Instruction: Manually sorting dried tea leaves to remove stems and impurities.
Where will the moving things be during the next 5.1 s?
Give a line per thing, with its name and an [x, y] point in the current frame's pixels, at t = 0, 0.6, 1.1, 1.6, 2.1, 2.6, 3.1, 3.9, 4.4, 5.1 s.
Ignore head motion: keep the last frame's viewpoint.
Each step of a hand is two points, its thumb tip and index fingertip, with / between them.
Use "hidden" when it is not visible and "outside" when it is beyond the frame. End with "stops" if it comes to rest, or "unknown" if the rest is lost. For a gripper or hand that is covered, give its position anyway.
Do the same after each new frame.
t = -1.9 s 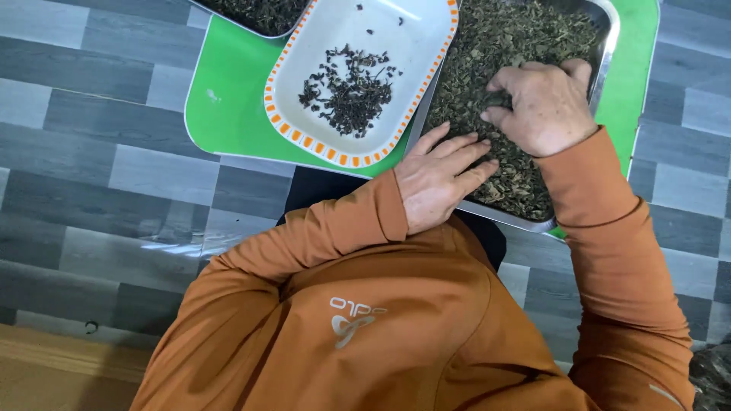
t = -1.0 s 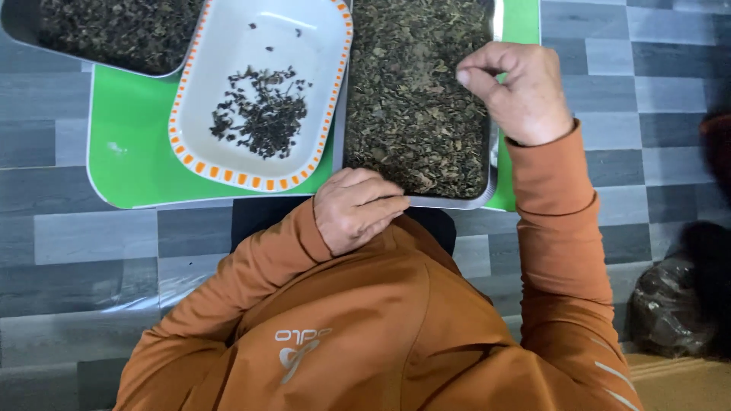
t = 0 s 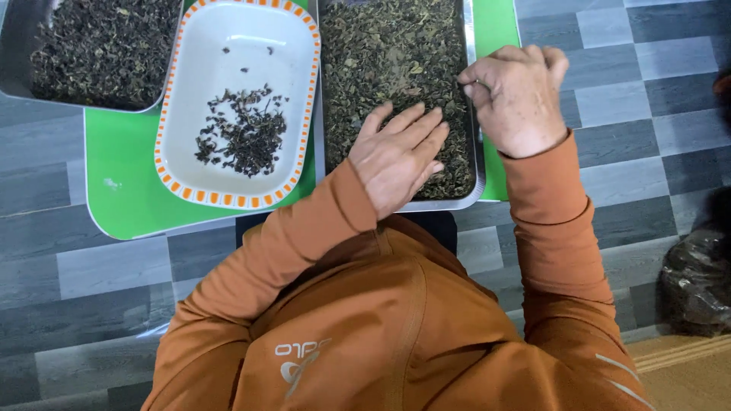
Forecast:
small dried tea leaf piece: hidden hidden hidden [430, 55] [413, 84] [402, 93] [357, 111] [370, 145] [369, 147] hidden
left hand: [434, 165]/[442, 125] [417, 148]/[404, 109] [413, 151]/[403, 110] [403, 135]/[403, 98] [402, 107]/[403, 73] [389, 104]/[385, 82] [348, 121]/[355, 103] [331, 106]/[394, 112] [314, 96]/[391, 102] [287, 94]/[362, 93]
right hand: [480, 88]/[465, 83] [430, 54]/[419, 46] [426, 52]/[420, 48] [437, 57]/[437, 58] [421, 81]/[418, 84] [419, 104]/[424, 107] [378, 186]/[401, 162] [385, 131]/[384, 127] [402, 133]/[393, 128] [455, 81]/[449, 81]

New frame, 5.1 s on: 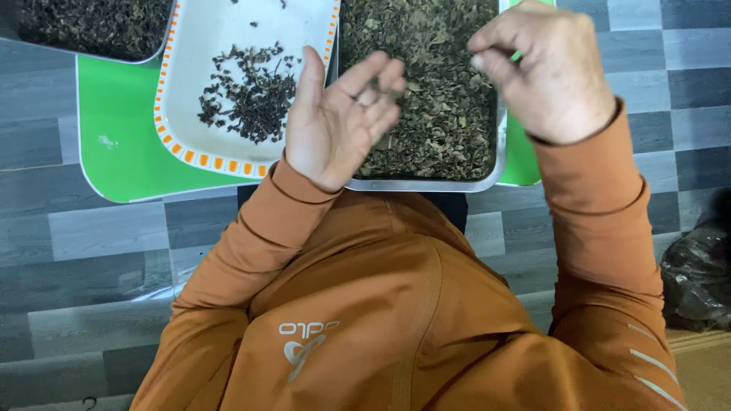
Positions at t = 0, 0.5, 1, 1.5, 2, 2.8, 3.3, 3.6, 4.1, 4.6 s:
small bunch of dried tea leaves: hidden hidden hidden [435, 44] [409, 94] [400, 94] [398, 102] [400, 109] stops
left hand: [297, 54]/[381, 58] [290, 57]/[365, 37] [309, 48]/[371, 38] [333, 31]/[393, 27] [354, 50]/[416, 54] [330, 48]/[412, 38] [330, 47]/[418, 41] [329, 48]/[424, 45] [329, 45]/[420, 42] [328, 46]/[427, 44]
right hand: [482, 49]/[477, 49] [456, 59]/[449, 39] [434, 82]/[424, 63] [445, 57]/[433, 59] [417, 67]/[408, 63] [458, 93]/[438, 109] [451, 99]/[431, 109] [428, 102]/[399, 89] [478, 82]/[459, 87] [441, 89]/[432, 77]

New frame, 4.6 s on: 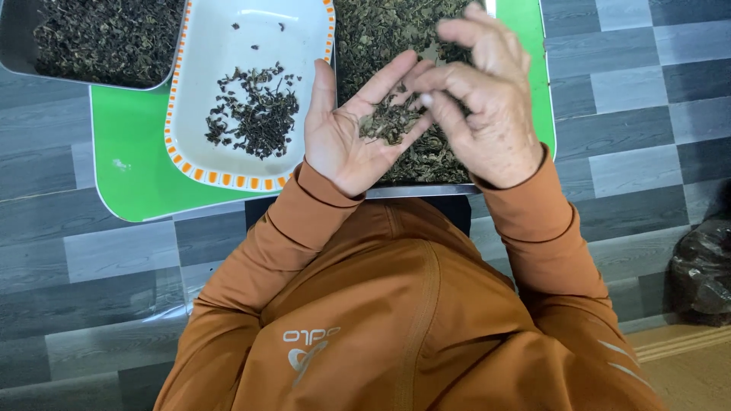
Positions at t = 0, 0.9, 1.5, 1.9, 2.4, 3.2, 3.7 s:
small bunch of dried tea leaves: [388, 120] [360, 109] [359, 116] hidden hidden hidden hidden
pinch of dried tea leaves: hidden hidden hidden hidden [407, 87] [418, 55] hidden
left hand: [317, 62]/[412, 56] [298, 85]/[364, 50] [309, 95]/[355, 48] [310, 93]/[352, 45] [319, 90]/[362, 50] [320, 69]/[378, 58] [314, 77]/[362, 58]
right hand: [426, 97]/[416, 87] [440, 35]/[435, 37] [440, 28]/[433, 32] [419, 81]/[418, 46] [418, 107]/[403, 86] [421, 81]/[410, 61] [424, 47]/[424, 50]

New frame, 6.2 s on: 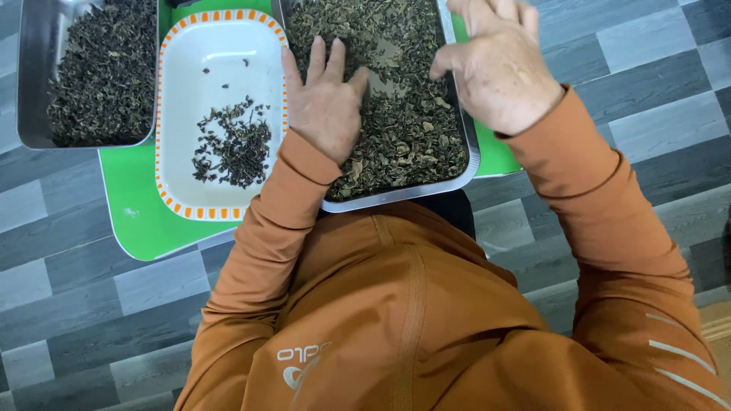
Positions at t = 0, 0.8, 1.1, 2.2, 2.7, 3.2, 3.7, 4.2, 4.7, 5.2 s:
left hand: [339, 83]/[330, 68] [354, 122]/[361, 83] [388, 118]/[377, 86] [385, 132]/[358, 89] [390, 136]/[359, 97] stops
right hand: [461, 64]/[431, 73] [436, 74]/[390, 65] [430, 41]/[411, 47] [424, 58]/[385, 65] [438, 52]/[398, 50] [449, 65]/[418, 72] [420, 69]/[407, 69] [401, 68]/[388, 69] [386, 73]/[377, 69] [376, 76]/[376, 71]

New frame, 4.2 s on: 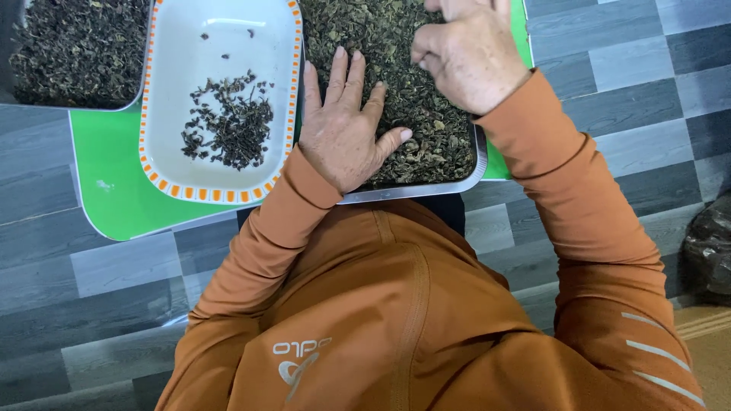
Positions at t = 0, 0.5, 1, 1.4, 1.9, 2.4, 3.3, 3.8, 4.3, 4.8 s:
left hand: [407, 130]/[377, 83] [409, 131]/[378, 83] [408, 130]/[377, 83] [409, 130]/[378, 82] [408, 134]/[378, 89] [406, 130]/[379, 83] [422, 130]/[380, 63] [415, 136]/[370, 77] [408, 146]/[367, 84] [408, 145]/[367, 85]
right hand: [429, 58]/[418, 56] [413, 60]/[403, 55] [403, 62]/[404, 57] [393, 64]/[397, 59] [412, 51]/[407, 47] [294, 55]/[290, 53] [479, 79]/[442, 82] [454, 89]/[419, 79] [402, 74]/[403, 74] [403, 70]/[399, 70]

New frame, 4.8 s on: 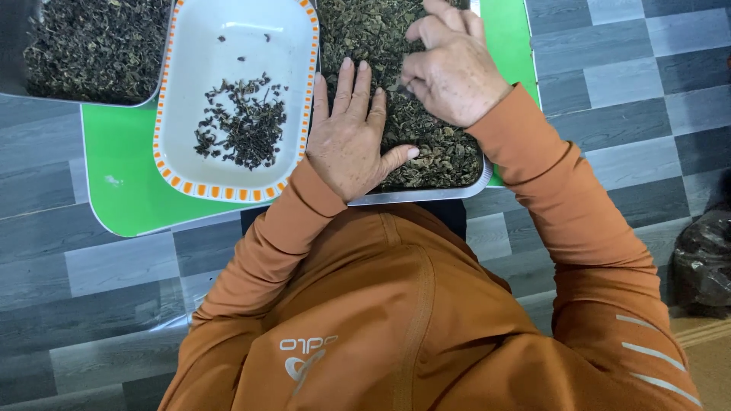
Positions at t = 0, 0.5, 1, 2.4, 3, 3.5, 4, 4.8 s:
left hand: [416, 147]/[378, 90] [416, 148]/[379, 92] [417, 148]/[381, 93] [404, 180]/[407, 155] [394, 202]/[397, 191] [391, 200]/[393, 192] stops
right hand: [413, 77]/[409, 76] [402, 83]/[405, 83] [430, 73]/[432, 74] [459, 78]/[435, 65] [465, 73]/[443, 62] [443, 66]/[439, 64] [471, 62]/[454, 62] [451, 72]/[449, 69]

